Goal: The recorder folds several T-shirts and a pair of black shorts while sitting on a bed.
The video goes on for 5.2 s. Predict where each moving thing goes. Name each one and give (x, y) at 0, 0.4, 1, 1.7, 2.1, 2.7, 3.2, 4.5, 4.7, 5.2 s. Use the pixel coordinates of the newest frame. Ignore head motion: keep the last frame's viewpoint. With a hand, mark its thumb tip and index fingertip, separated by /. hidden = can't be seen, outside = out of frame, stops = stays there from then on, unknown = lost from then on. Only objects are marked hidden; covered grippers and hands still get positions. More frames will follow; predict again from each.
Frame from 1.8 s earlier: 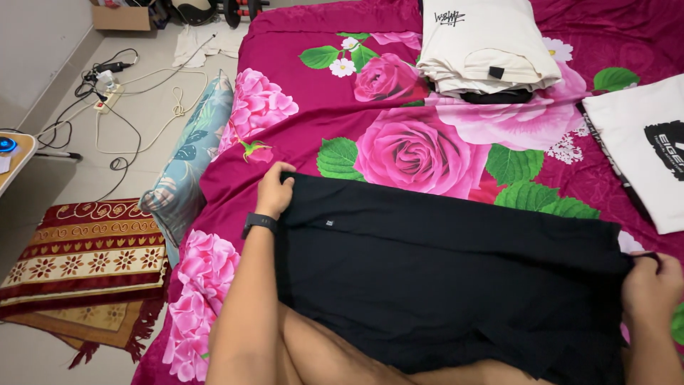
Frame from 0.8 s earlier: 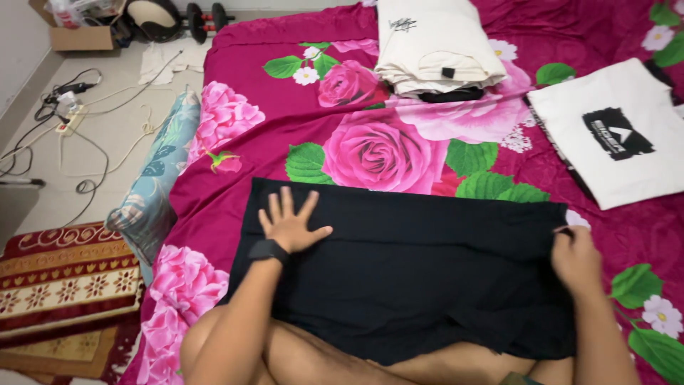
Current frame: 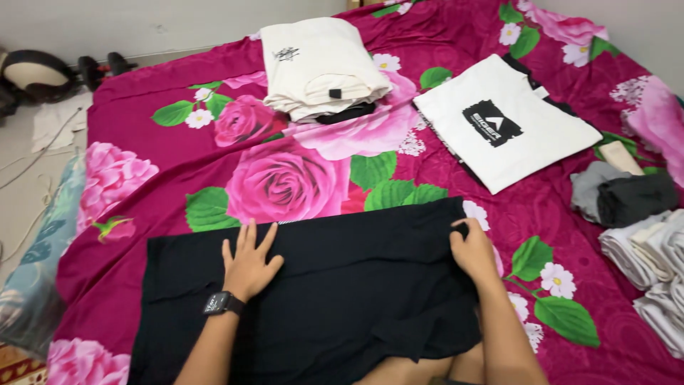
black T-shirt: (308, 297) (309, 293) (311, 283) (316, 296) stops
left hand: (283, 259)/(279, 226) (387, 240)/(383, 225) (391, 228)/(384, 216) (382, 229)/(371, 208) (374, 232)/(352, 208) (398, 240)/(383, 214) (391, 242)/(381, 218) (310, 239)/(298, 220) (304, 239)/(299, 228) (301, 238)/(297, 233)
right hand: (456, 231)/(457, 224) (455, 228)/(458, 219) (448, 213)/(454, 205) (431, 222)/(443, 199) (432, 222)/(466, 198) (413, 228)/(432, 198) (409, 234)/(419, 206) (410, 237)/(416, 211) stops

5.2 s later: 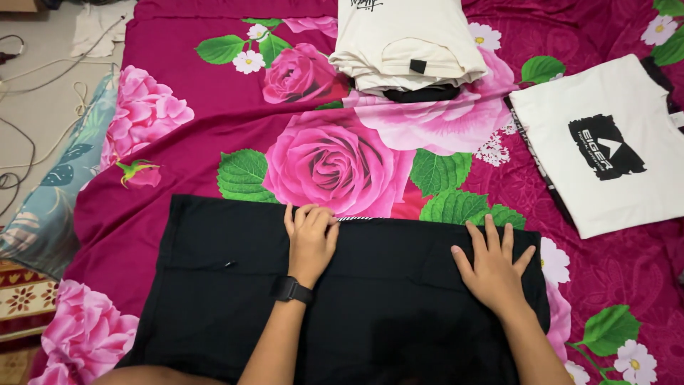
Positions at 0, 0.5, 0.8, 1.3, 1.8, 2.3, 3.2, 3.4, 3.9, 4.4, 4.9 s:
black T-shirt: (344, 305) (344, 305) (344, 305) (344, 305) (344, 305) (344, 305) (344, 279) (350, 259) (353, 239) (360, 244) (360, 244)
left hand: (336, 226)/(332, 220) (369, 241)/(375, 216) (370, 243)/(372, 211) (355, 240)/(345, 216) (354, 239)/(345, 209) (236, 231)/(241, 203) (181, 178)/(178, 173) (181, 155)/(178, 148) (209, 152)/(211, 133) (211, 210)/(216, 193) (216, 219)/(202, 191)
right hand: (454, 252)/(471, 224) (454, 252)/(470, 224) (453, 252)/(469, 224) (456, 251)/(472, 223) (457, 251)/(473, 223) (456, 251)/(471, 222) (502, 224)/(522, 233) (509, 196)/(530, 205) (480, 174)/(505, 156) (445, 261)/(467, 230) (458, 308)/(477, 275)

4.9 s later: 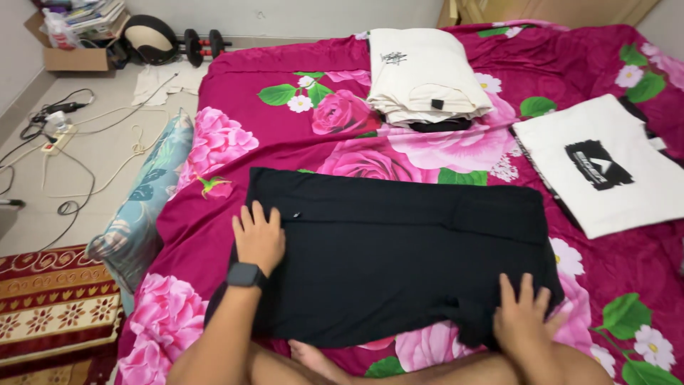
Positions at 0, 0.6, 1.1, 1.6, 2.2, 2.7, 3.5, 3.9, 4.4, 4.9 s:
black T-shirt: (393, 257) (394, 258) (401, 253) (397, 252) (389, 256) (394, 259) (404, 258) (393, 258) (392, 246) (399, 239)
left hand: (281, 230)/(272, 206) (274, 297)/(241, 271) (277, 304)/(242, 280) (264, 299)/(240, 277) (236, 301)/(215, 276) (239, 293)/(211, 275) (250, 326)/(261, 281) (252, 296)/(252, 289) (247, 238)/(243, 233) (255, 233)/(240, 212)
right hand: (491, 310)/(505, 278) (478, 351)/(503, 329) (497, 339)/(512, 338) (499, 331)/(506, 319) outside/(562, 371) (539, 380)/(551, 356) outside/(554, 354) (542, 370)/(549, 353) (531, 270)/(530, 261) (531, 270)/(552, 275)

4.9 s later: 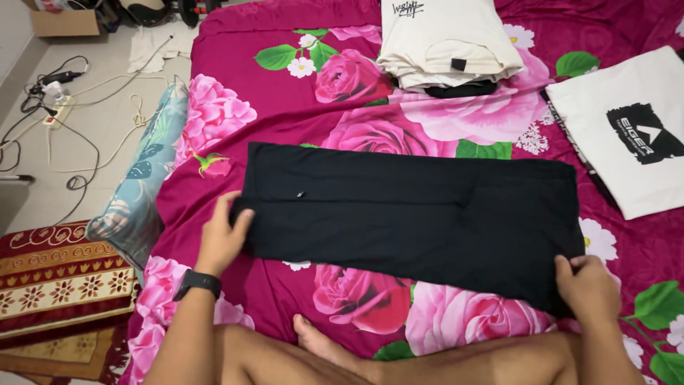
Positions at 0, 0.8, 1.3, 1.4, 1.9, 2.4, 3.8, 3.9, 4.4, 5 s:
black T-shirt: (411, 219) (416, 221) (414, 223) (412, 220) (400, 237) (413, 231) (432, 219) (431, 215) (433, 212) (421, 219)
left hand: (252, 215)/(235, 192) (242, 231)/(224, 225) (238, 233)/(230, 234) (239, 236)/(229, 234) (236, 247)/(218, 216) (252, 246)/(250, 235) (247, 256)/(237, 247) (254, 259)/(248, 237) (233, 229)/(237, 227) (303, 234)/(296, 225)
right hand: (560, 257)/(584, 264) (584, 283)/(585, 294) (597, 273)/(585, 274) (589, 273)/(578, 277) (579, 270)/(598, 258) (500, 223)/(495, 201) (579, 270)/(583, 267) (574, 269)/(586, 282) (573, 274)/(579, 269) (445, 256)/(450, 245)

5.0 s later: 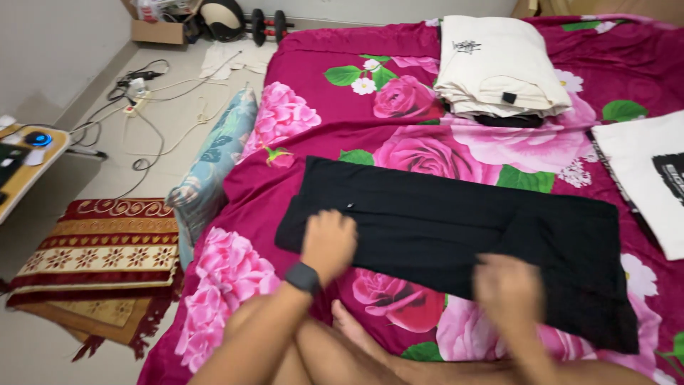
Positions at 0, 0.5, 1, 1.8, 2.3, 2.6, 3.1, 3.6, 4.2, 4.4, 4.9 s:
left hand: (351, 235)/(345, 226) (368, 247)/(366, 219) (352, 244)/(344, 215) (365, 248)/(340, 217) (358, 255)/(341, 219) (358, 251)/(341, 217) (359, 249)/(341, 214) (357, 250)/(340, 215) (357, 248)/(339, 214) (356, 252)/(339, 216) (324, 254)/(314, 213)
right hand: (482, 270)/(488, 260) (382, 256)/(392, 227) (432, 275)/(442, 246) (435, 277)/(445, 249) (332, 303)/(305, 309) (333, 301)/(298, 316) (348, 310)/(315, 325) (378, 323)/(345, 342) (326, 289)/(290, 312) unknown

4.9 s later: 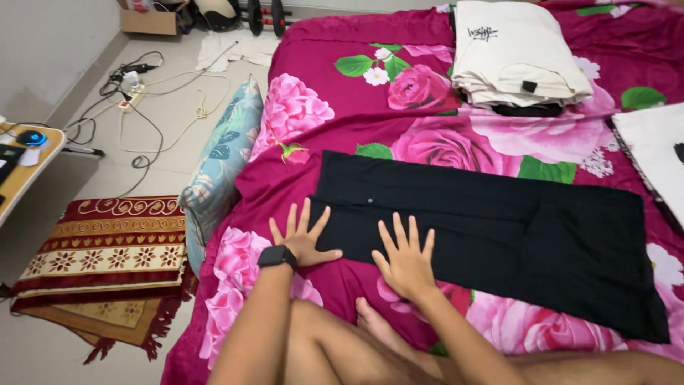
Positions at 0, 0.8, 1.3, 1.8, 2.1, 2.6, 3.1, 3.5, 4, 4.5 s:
left hand: (340, 251)/(327, 209) (339, 250)/(325, 207) (336, 249)/(325, 206) (357, 230)/(354, 206) (365, 253)/(364, 216) (370, 254)/(370, 221) (393, 268)/(397, 239) (410, 261)/(410, 227) (447, 281)/(449, 272) (437, 271)/(442, 264)
right hand: (373, 253)/(384, 221) (442, 261)/(451, 233) (377, 255)/(383, 226) (437, 257)/(458, 232) (405, 258)/(414, 230) (419, 268)/(426, 240) (463, 288)/(464, 257) (631, 317)/(628, 285) (615, 313)/(627, 324) (653, 306)/(656, 303)

